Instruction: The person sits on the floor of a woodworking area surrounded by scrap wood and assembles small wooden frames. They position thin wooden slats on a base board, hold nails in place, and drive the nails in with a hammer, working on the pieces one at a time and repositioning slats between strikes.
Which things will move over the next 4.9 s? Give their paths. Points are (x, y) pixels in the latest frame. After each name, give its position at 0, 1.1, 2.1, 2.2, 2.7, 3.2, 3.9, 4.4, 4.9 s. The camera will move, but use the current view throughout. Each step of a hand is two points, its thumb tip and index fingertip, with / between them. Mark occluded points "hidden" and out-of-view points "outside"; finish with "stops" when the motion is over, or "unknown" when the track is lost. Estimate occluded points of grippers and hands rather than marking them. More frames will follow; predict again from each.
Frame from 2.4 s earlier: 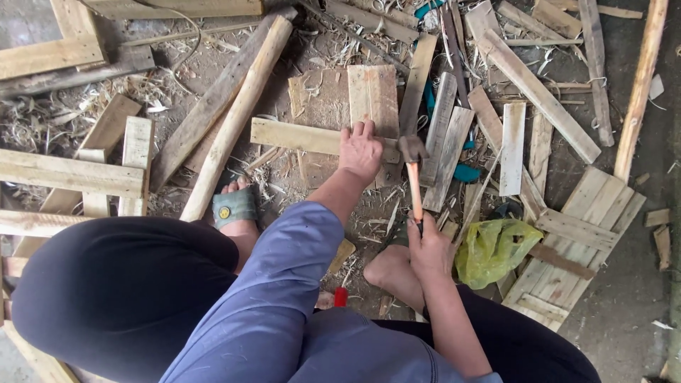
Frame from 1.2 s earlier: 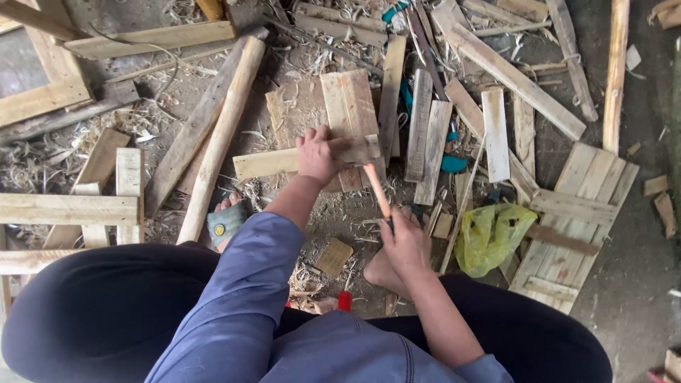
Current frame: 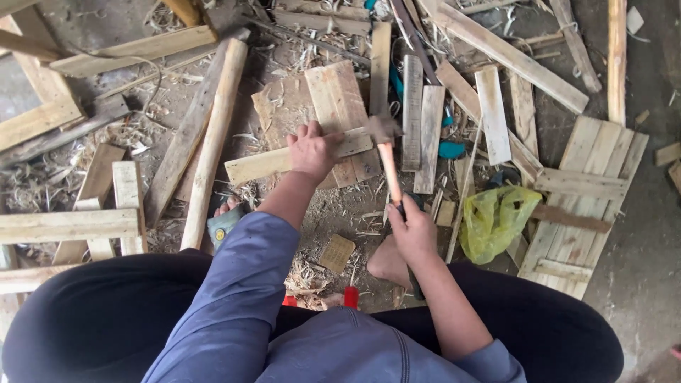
claw hammer with wooden handle and black grip: (393, 181) (392, 183) (414, 172) (413, 170) (415, 168) (415, 159) (377, 195) (367, 188) (367, 187)
thin pale wooden slat: (298, 155) (296, 158) (303, 156) (308, 153) (340, 178) (245, 173) (270, 176) stops
left hand: (340, 161)/(339, 140) (341, 161)/(340, 141) (338, 153)/(336, 127) (342, 150)/(337, 126) (349, 142)/(360, 146) (314, 169)/(313, 132) (311, 175)/(308, 146) stops
right hand: (384, 207)/(390, 208) (388, 206)/(391, 206) (412, 186)/(408, 200) (411, 186)/(408, 199) (410, 191)/(411, 199) (408, 186)/(411, 176) (373, 216)/(372, 233) (367, 218)/(378, 204) (369, 219)/(375, 201)

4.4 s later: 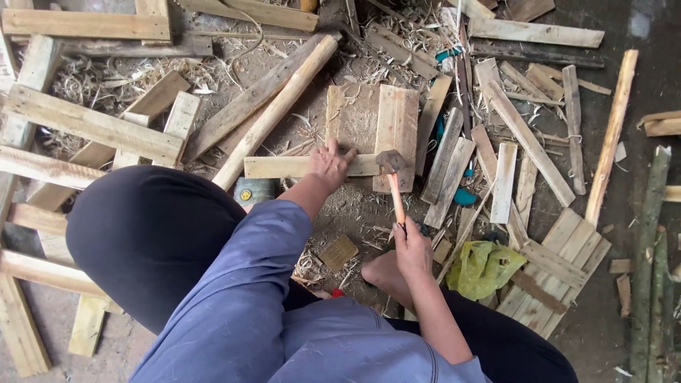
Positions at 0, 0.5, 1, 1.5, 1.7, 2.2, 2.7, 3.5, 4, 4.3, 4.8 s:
claw hammer with wooden handle and black grip: (397, 202) (398, 201) (416, 199) (404, 203) (396, 204) (422, 191) (398, 142) (399, 150) stops
thin pale wooden slat: (311, 166) (309, 167) (310, 170) (307, 168) (307, 166) (311, 164) (318, 161) (337, 151) (350, 159) stops
yellow plastic bag: (483, 268) (483, 268) (483, 268) (483, 268) (483, 268) (483, 268) (483, 268) (483, 268) (494, 294) (512, 310) (487, 310)
left hand: (346, 179)/(353, 151) (344, 180)/(351, 151) (345, 180)/(349, 155) (342, 180)/(347, 155) (343, 180)/(348, 154) (343, 171)/(345, 144) (343, 175)/(358, 149) (351, 173)/(369, 142) (366, 175)/(380, 145) (362, 177)/(378, 146) (358, 176)/(376, 145)
right hand: (395, 227)/(404, 219) (397, 228)/(404, 215) (412, 226)/(413, 218) (403, 228)/(406, 216) (397, 226)/(399, 218) (414, 207)/(420, 199) (397, 167)/(403, 163) (528, 280)/(530, 276) (500, 328)/(508, 324) (515, 332)/(531, 328) (481, 312)/(484, 307)

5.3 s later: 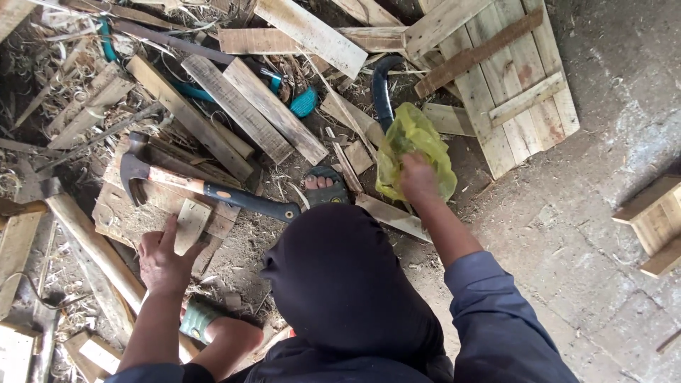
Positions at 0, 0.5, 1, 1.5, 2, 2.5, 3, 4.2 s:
yellow plastic bag: (415, 153) (418, 162) (439, 168) (432, 154) (465, 168) (472, 157) (476, 157) (415, 183)
left hand: (205, 245)/(175, 218) (204, 244)/(173, 217) (201, 243)/(172, 217) (202, 244)/(174, 217) (204, 245)/(176, 217) (201, 240)/(173, 214) (199, 241)/(176, 216) (203, 239)/(196, 233)
right hand: (405, 168)/(400, 159) (407, 179)/(414, 169) (438, 168)/(445, 158) (430, 149)/(433, 138) (479, 146)/(474, 149) (475, 159)/(479, 155) (487, 158)/(484, 150) (349, 138)/(346, 117)

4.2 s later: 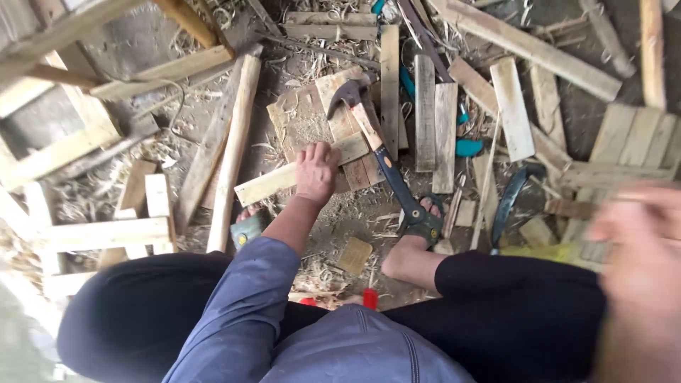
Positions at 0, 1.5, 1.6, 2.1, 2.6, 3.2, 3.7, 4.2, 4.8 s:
claw hammer with wooden handle and black grip: (378, 147) (378, 147) (378, 147) (378, 147) (376, 139) (397, 194) (381, 193) (377, 193) (387, 185)
thin pale wooden slat: (301, 170) (286, 175) (287, 175) (282, 173) (280, 174) (281, 174) (286, 174) (285, 174) (292, 169)
left hand: (335, 165)/(337, 157) (337, 156)/(331, 155) (338, 155)/(332, 155) (342, 149)/(339, 149) (346, 155)/(340, 155) (341, 156)/(339, 150) (347, 156)/(343, 156) (347, 156)/(342, 154) (337, 163)/(328, 156)
right hand: (625, 199)/(637, 185) (359, 152)/(357, 147) (360, 151)/(358, 147) (355, 151)/(357, 144) (378, 165)/(385, 141) (391, 223)/(396, 229) (369, 216)/(382, 231) (365, 215)/(380, 230) (376, 207)/(387, 225)

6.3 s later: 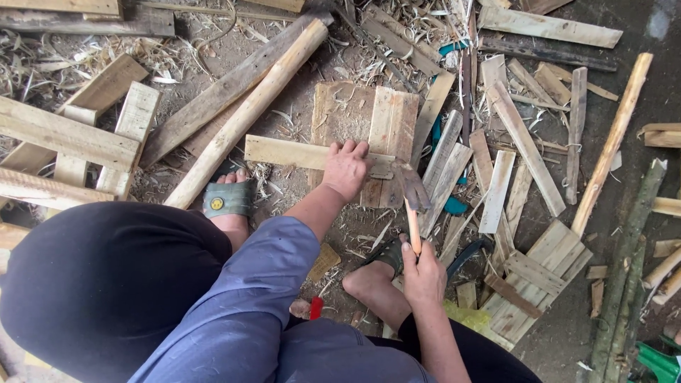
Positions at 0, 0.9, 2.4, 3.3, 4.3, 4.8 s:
claw hammer with wooden handle and black grip: (414, 226) (424, 225) (408, 221) (408, 222) (395, 230) (392, 230)
left hand: (367, 169)/(365, 169) (369, 174)/(365, 168) (371, 168)/(366, 168) (369, 172)/(366, 170) (372, 170)/(375, 164) (374, 168)/(378, 164)
right hand: (404, 242)/(413, 253) (413, 246)/(417, 257) (399, 238)/(404, 251) (402, 241)/(405, 254) (396, 251)/(407, 243) (392, 255)/(397, 246)

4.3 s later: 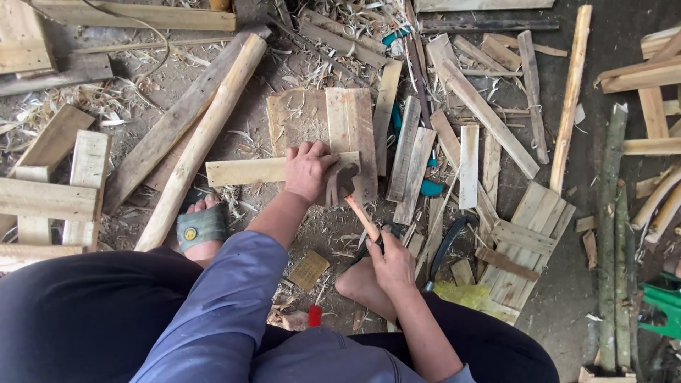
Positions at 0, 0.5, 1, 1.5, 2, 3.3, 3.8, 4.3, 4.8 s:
claw hammer with wooden handle and black grip: (365, 221) (361, 221) (393, 231) (390, 225) (389, 221) (378, 215) (366, 215) (386, 209) (385, 208)
right hand: (368, 241)/(380, 232) (365, 247)/(370, 236) (400, 232)/(385, 228) (395, 231)/(382, 227) (392, 227)/(383, 224) (379, 238)/(386, 217) (373, 240)/(379, 219) (387, 235)/(391, 219) (386, 240)/(389, 222)

